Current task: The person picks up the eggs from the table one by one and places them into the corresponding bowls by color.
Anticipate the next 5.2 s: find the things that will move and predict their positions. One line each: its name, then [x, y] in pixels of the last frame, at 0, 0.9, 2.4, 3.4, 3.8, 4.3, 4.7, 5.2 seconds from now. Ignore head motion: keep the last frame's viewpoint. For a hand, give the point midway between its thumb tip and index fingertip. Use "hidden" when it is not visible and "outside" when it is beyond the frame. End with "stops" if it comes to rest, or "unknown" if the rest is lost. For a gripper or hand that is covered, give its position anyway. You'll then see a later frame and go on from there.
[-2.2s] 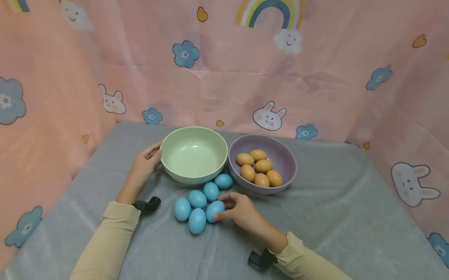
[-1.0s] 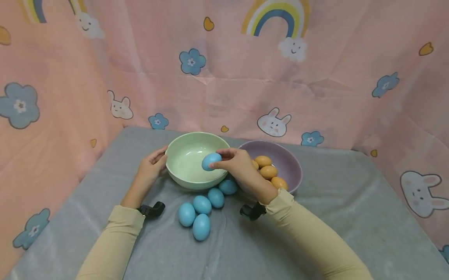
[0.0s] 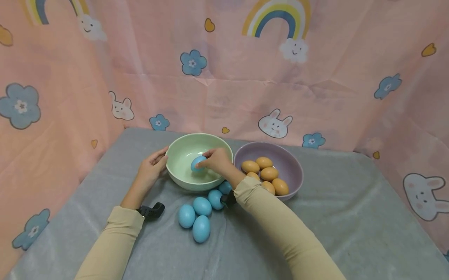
blue egg: [199, 165] [199, 169] [184, 166] stops
blue egg: [201, 229] [201, 229] [201, 229] [200, 228] [198, 228] [198, 228] [201, 221] [213, 185]
right hand: [205, 161] [205, 164] [216, 217] [209, 225] [206, 226] [205, 226] [208, 218] [220, 182]

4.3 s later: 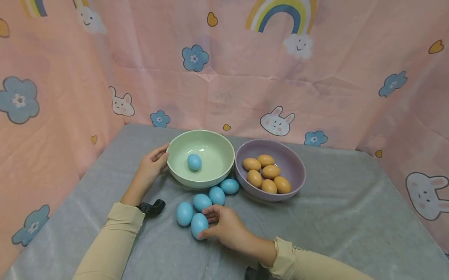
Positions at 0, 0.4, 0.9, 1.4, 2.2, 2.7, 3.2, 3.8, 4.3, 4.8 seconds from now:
blue egg: [199, 226] [203, 219] [215, 183] [212, 168] [208, 150] [203, 149] [204, 151] [203, 156] [201, 159] [201, 162]
right hand: [206, 224] [210, 216] [222, 180] [220, 165] [216, 148] [211, 147] [212, 148] [211, 153] [208, 157] [208, 159]

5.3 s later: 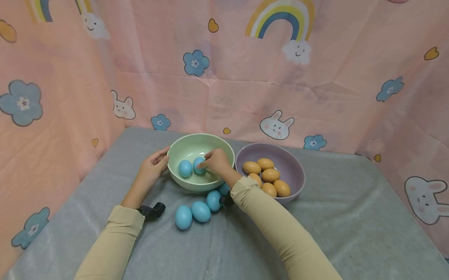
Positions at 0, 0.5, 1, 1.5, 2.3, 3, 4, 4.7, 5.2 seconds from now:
blue egg: [183, 217] [183, 217] [183, 217] [183, 217] [183, 217] [180, 218] [186, 185] [202, 158] [205, 148]
right hand: [207, 162] [208, 156] [208, 168] [197, 197] [185, 215] [185, 218] [191, 184] [207, 155] [210, 147]

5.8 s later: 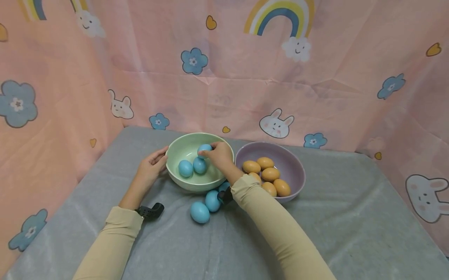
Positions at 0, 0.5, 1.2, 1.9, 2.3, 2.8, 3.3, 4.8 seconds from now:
blue egg: [205, 151] [204, 155] [203, 160] [193, 159] stops
right hand: [210, 150] [209, 157] [211, 158] [201, 160] [201, 184] [203, 199] [200, 207] [201, 216]

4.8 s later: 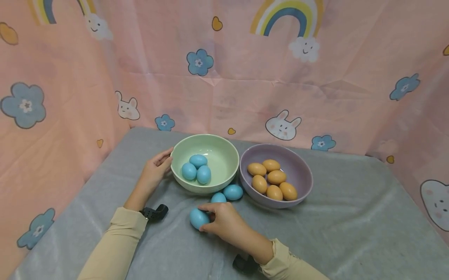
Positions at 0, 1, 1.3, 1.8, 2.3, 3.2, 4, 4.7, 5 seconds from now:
blue egg: [199, 219] [201, 182] [204, 162] [209, 151] [211, 156] [208, 162] [213, 162] stops
right hand: [205, 218] [208, 181] [211, 161] [216, 149] [218, 152] [216, 160] [226, 162] [239, 187] [237, 190]

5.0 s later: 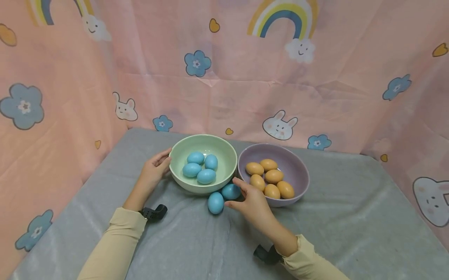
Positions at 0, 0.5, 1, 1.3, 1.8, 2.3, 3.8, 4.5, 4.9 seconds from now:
blue egg: [231, 191] [229, 192] [226, 199] [226, 197] [225, 199] [227, 192] [205, 166] stops
right hand: [235, 189] [233, 192] [233, 196] [233, 197] [231, 198] [233, 190] [212, 164] [212, 164] [216, 175]

